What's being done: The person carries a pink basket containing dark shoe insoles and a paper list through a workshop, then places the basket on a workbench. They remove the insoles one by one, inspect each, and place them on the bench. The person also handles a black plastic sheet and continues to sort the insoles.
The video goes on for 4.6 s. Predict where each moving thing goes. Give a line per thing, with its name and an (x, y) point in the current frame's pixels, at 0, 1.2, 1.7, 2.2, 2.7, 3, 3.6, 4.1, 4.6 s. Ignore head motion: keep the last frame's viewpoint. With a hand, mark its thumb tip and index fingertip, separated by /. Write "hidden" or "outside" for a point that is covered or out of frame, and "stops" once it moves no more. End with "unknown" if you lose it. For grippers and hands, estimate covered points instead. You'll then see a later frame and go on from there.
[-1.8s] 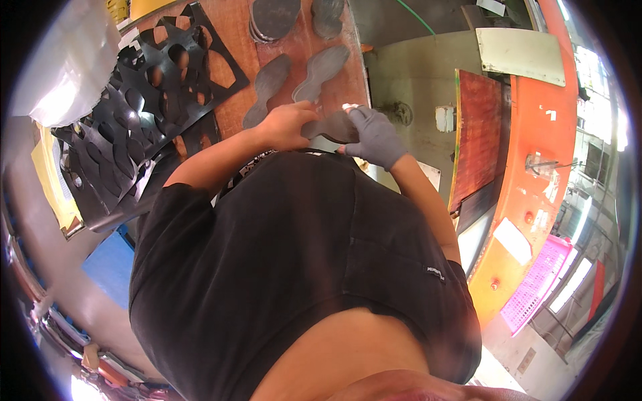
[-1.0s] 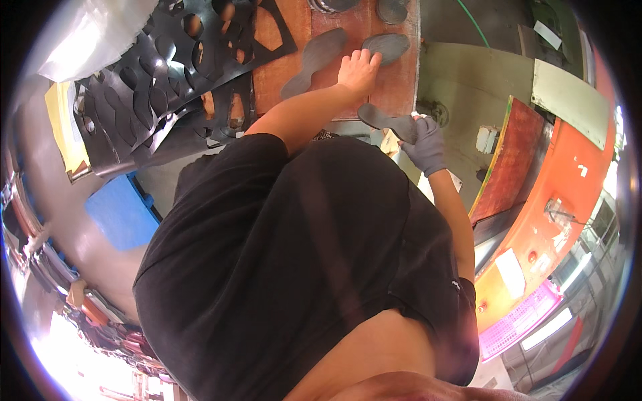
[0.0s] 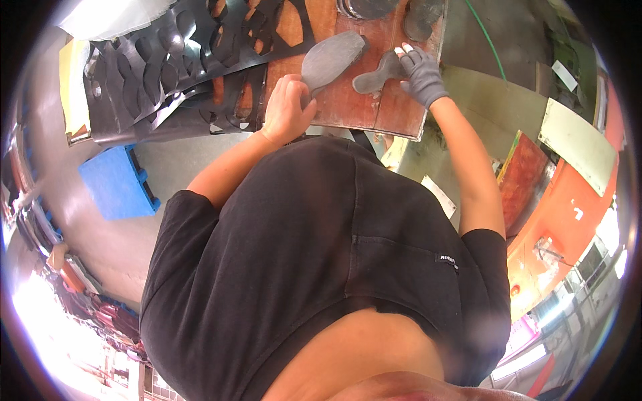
dark gray insole stack: (384, 71) (389, 71) (389, 71) (389, 71) (389, 71) (389, 71) (389, 71) (389, 71) (401, 72)
gray insole stack: (321, 68) (374, 105) (398, 141) (395, 137) (369, 97) (337, 56) (358, 58) hidden hidden
gray insole stack: (334, 63) (334, 63) (334, 60) (337, 64) (334, 73) (278, 78) (315, 68) (347, 56) (353, 51)
left hand: (311, 102)/(303, 91) (333, 118)/(336, 111) (324, 95)/(312, 72) (313, 97)/(308, 73) (310, 109)/(306, 82) (269, 117)/(258, 97) (298, 101)/(291, 81) (323, 86)/(317, 64) (335, 82)/(324, 65)
right hand: (402, 78)/(400, 47) (406, 133)/(421, 88) (427, 168)/(439, 148) (425, 164)/(436, 142) (401, 111)/(408, 82) (359, 55)/(357, 35) (407, 79)/(419, 66) (387, 134)/(392, 126) (371, 89)/(380, 88)

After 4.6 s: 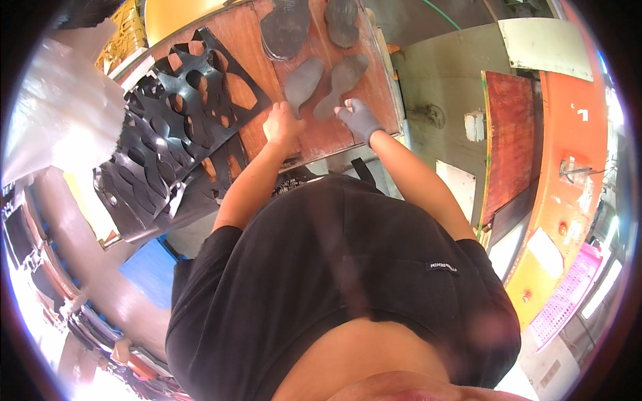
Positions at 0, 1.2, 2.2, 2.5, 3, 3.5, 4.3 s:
gray insole stack: (300, 87) (312, 72) (309, 87) stops
black sheets with cutouts: (177, 135) (177, 135) (177, 135) (177, 135) (169, 146) (152, 160) (135, 165)
left hand: (302, 120)/(286, 110) (322, 109)/(299, 86) (314, 121)/(296, 94) (280, 179)/(263, 158) (135, 210)/(120, 212) (123, 200)/(115, 202) (151, 222)/(152, 219)
right hand: (335, 111)/(345, 105) (332, 91)/(348, 92) (356, 132)/(365, 125) (363, 147)/(365, 144) (351, 158)/(350, 158) (172, 166)/(172, 156) (113, 208)/(110, 207)

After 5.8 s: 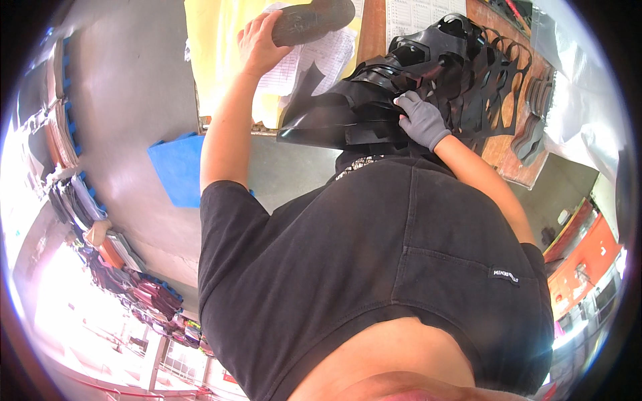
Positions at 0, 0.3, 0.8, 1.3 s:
left hand: (288, 44)/(279, 11) (292, 42)/(290, 10) (302, 81)/(296, 59) (340, 127)/(335, 108)

